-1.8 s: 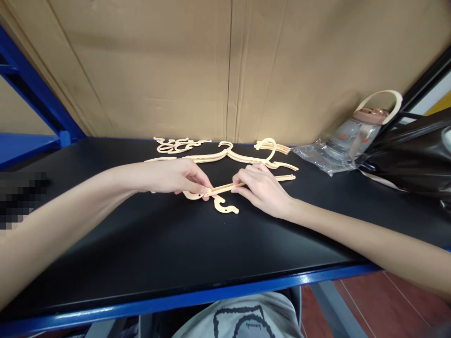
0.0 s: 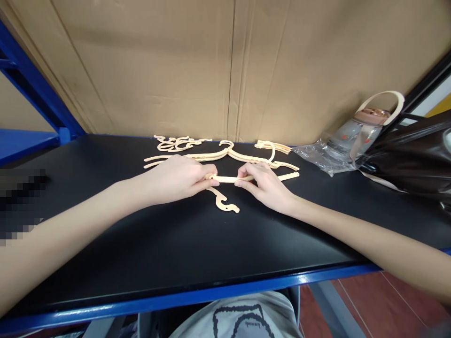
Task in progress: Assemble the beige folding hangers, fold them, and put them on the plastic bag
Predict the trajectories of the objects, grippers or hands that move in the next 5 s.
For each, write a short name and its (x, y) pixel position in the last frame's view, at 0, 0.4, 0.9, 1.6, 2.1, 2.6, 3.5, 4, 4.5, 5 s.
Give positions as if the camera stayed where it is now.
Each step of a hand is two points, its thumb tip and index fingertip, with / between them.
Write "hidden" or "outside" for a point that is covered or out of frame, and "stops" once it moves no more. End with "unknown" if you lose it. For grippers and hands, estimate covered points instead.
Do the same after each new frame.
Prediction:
beige hanger extension arm: (209, 177) (194, 174) (186, 190) (181, 195) (192, 194) (187, 188) (183, 189) (183, 193) (182, 197) (188, 196)
left hand: (217, 182)/(203, 186) (220, 179)/(207, 193) (211, 189)/(211, 202) (207, 199)/(206, 209) (213, 187)/(211, 196) (215, 180)/(189, 197) (215, 186)/(185, 200) (213, 193)/(183, 203) (212, 201)/(204, 216) unknown
right hand: (236, 182)/(241, 183) (236, 182)/(242, 183) (233, 188)/(240, 189) (231, 191)/(238, 193) (236, 184)/(241, 187) (236, 186)/(242, 185) (234, 191)/(240, 191) (234, 195)/(240, 194) (233, 197)/(238, 195) (234, 192)/(241, 192)

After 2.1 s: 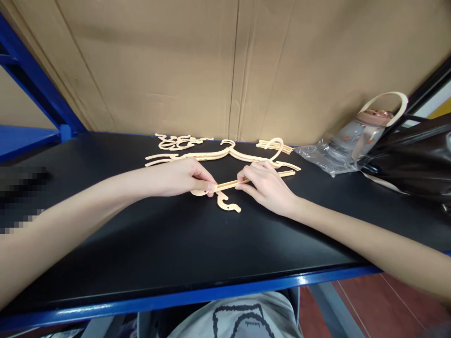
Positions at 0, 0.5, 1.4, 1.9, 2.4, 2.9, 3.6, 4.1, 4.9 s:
beige hanger extension arm: (193, 192) (188, 187) (184, 188) (184, 192) (183, 196) (189, 194) (198, 192) (189, 199) (213, 190)
left hand: (214, 186)/(212, 195) (216, 179)/(190, 196) (217, 185)/(186, 198) (214, 193)/(184, 201) (213, 200)/(205, 215) unknown
right hand: (237, 184)/(242, 187) (237, 185)/(243, 184) (236, 191)/(241, 190) (235, 194)/(241, 193) (234, 196)/(239, 194) (235, 192)/(242, 191) (234, 188)/(244, 187) (232, 199)/(243, 194) (233, 191)/(245, 190)

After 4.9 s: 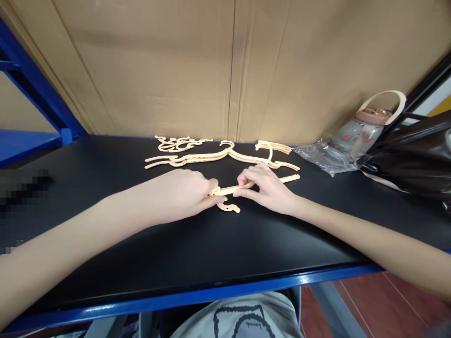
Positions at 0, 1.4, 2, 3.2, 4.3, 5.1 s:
beige folding hanger body: (264, 171) (264, 172) (264, 170) (265, 172) (256, 173) (253, 174)
beige hanger extension arm: (213, 192) (215, 191) (216, 190) (217, 186) (185, 189) (178, 189)
left hand: (222, 201)/(198, 202) (225, 197)/(201, 203) (225, 192)/(204, 201) (221, 191)/(208, 193) (212, 183)/(214, 184) (207, 188)/(204, 196)
right hand: (232, 192)/(244, 191) (233, 193)/(245, 191) (234, 191)/(245, 190) (232, 191)/(243, 189) (219, 187)/(223, 187) (218, 191)/(223, 192)

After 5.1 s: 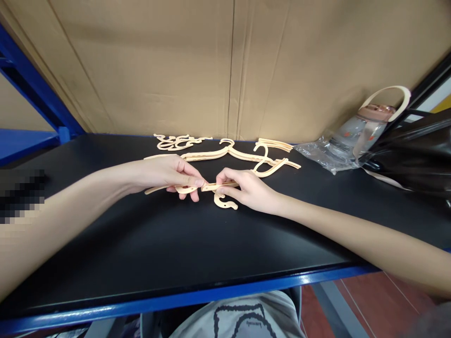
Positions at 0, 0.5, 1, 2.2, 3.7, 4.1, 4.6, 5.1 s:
left hand: (206, 187)/(203, 195) (206, 186)/(199, 197) (206, 188)/(208, 192) (209, 189)/(210, 191) (209, 188)/(209, 190) (206, 188)/(206, 195) (205, 194)/(205, 200) (200, 198)/(198, 206)

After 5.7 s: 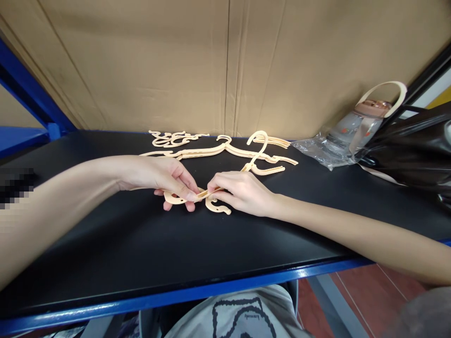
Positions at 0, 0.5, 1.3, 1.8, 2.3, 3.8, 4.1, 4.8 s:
beige folding hanger body: (247, 168) (258, 164) (259, 171) (262, 172) stops
beige hanger extension arm: (167, 196) (176, 193) (194, 181) (208, 178) hidden hidden (205, 181) (187, 177)
left hand: (197, 201)/(201, 206) (202, 196)/(208, 194) (213, 174)/(208, 179) (210, 182)/(198, 184) (192, 183)/(196, 188) unknown
right hand: (210, 195)/(214, 199) (216, 177)/(218, 177) (213, 181)/(221, 182) (213, 183)/(221, 185) (213, 184)/(219, 186) (214, 190)/(221, 188) stops

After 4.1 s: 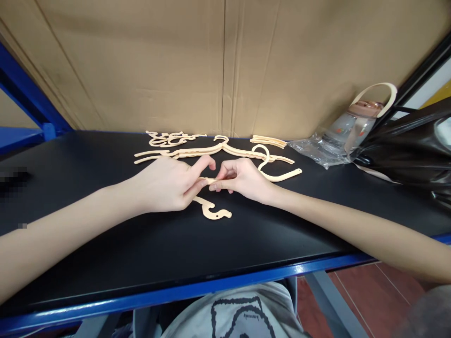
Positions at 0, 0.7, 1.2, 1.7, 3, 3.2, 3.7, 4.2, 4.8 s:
beige hanger extension arm: (202, 178) (183, 175) (195, 189) (198, 189) (182, 186) (183, 189) (183, 174) (196, 166) (197, 172)
left hand: (204, 181)/(207, 172) (201, 182)/(191, 193) (202, 184)/(196, 191) (203, 183)/(198, 189) (206, 177)/(206, 188) (204, 185)/(205, 188) (205, 185)/(205, 178) stops
right hand: (208, 189)/(219, 186) (208, 186)/(217, 186) (212, 194)/(222, 191) (212, 193)/(222, 190) (210, 188)/(219, 186) (210, 187)/(219, 185) (213, 181)/(212, 179) (210, 188)/(219, 187) (212, 187)/(217, 186)

